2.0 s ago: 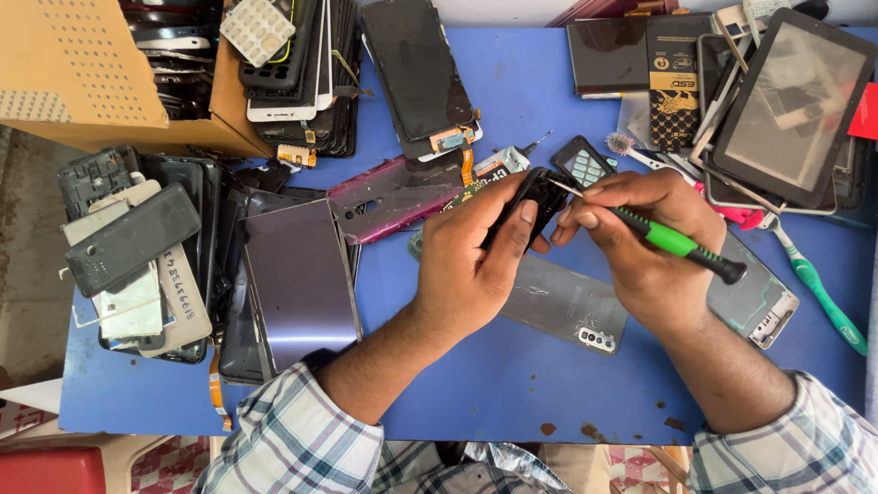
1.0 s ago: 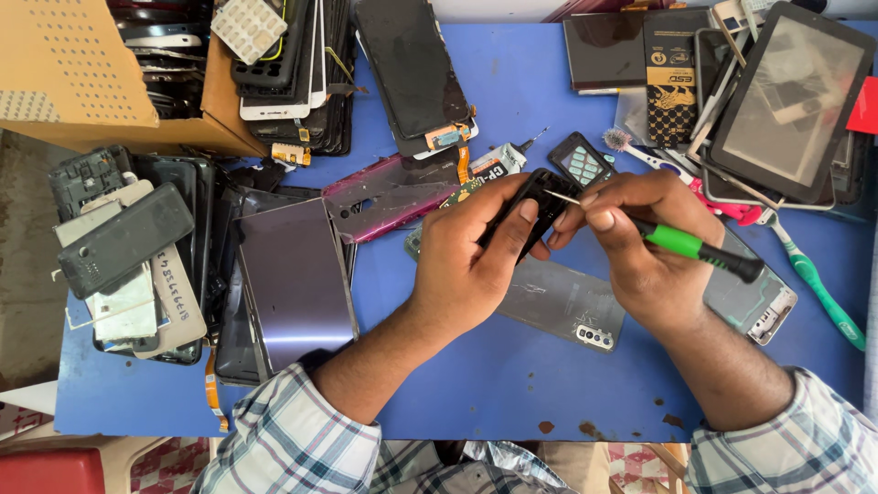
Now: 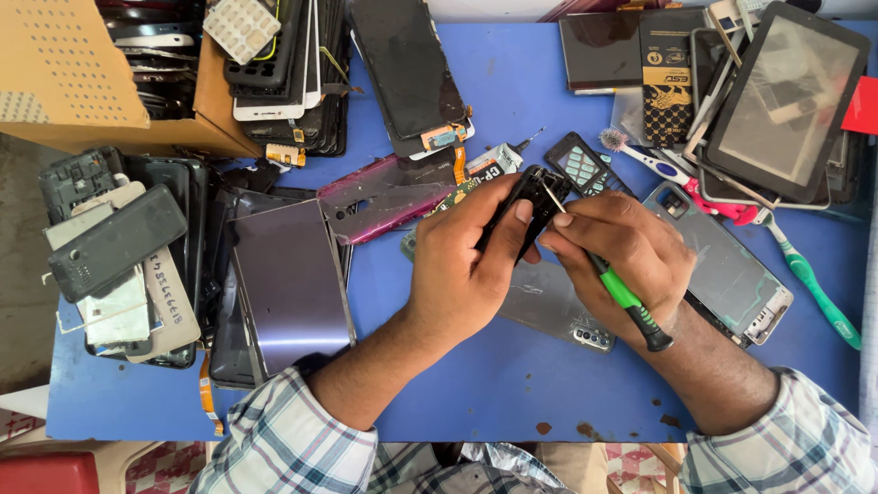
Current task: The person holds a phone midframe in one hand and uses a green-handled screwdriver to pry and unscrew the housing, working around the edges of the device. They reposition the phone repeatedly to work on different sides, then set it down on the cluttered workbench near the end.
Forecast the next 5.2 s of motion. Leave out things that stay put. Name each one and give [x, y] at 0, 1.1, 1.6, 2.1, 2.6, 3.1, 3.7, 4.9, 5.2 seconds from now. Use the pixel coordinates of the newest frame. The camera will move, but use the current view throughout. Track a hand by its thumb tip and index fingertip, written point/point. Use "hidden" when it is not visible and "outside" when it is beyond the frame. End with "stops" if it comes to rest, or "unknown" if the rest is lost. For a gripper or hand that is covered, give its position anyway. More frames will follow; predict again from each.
green-handled screwdriver: [612, 280] [616, 275] [610, 274] [604, 275] [609, 272] [611, 278] [651, 247] [588, 284] [595, 286]
left hand: [526, 206]/[538, 186] [524, 201]/[534, 183] [522, 201]/[533, 174] stops
right hand: [537, 235]/[573, 225] [540, 240]/[574, 227] [531, 232]/[570, 219] [530, 227]/[567, 217] [534, 228]/[570, 217] [535, 231]/[572, 221] [578, 221]/[599, 215] [531, 238]/[547, 231] [555, 260]/[556, 230]

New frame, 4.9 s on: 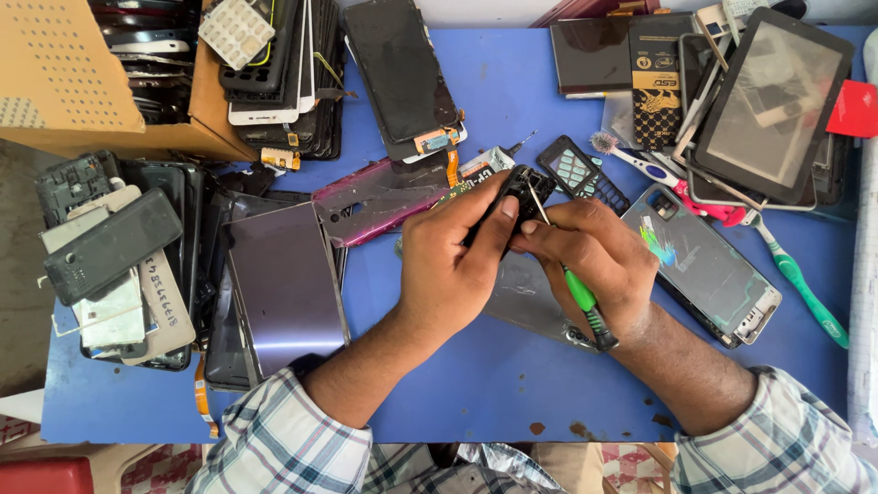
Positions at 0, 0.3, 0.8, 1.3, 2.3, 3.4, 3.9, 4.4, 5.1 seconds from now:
black phone midframe: [516, 203] [510, 201] [499, 195] [505, 196] [502, 194] [513, 197] [512, 204] [513, 207] [507, 202]
green-handled screwdriver: [573, 279] [580, 281] [574, 272] [572, 270] [573, 259] [588, 265] [588, 270] [594, 272] [597, 271]
right hand: [519, 235]/[533, 227] [542, 256]/[542, 227] [538, 229]/[549, 221] [533, 229]/[542, 225] [529, 220]/[537, 203] [544, 221]/[552, 209] [540, 224]/[552, 211] [550, 221]/[561, 215] [543, 222]/[560, 210]

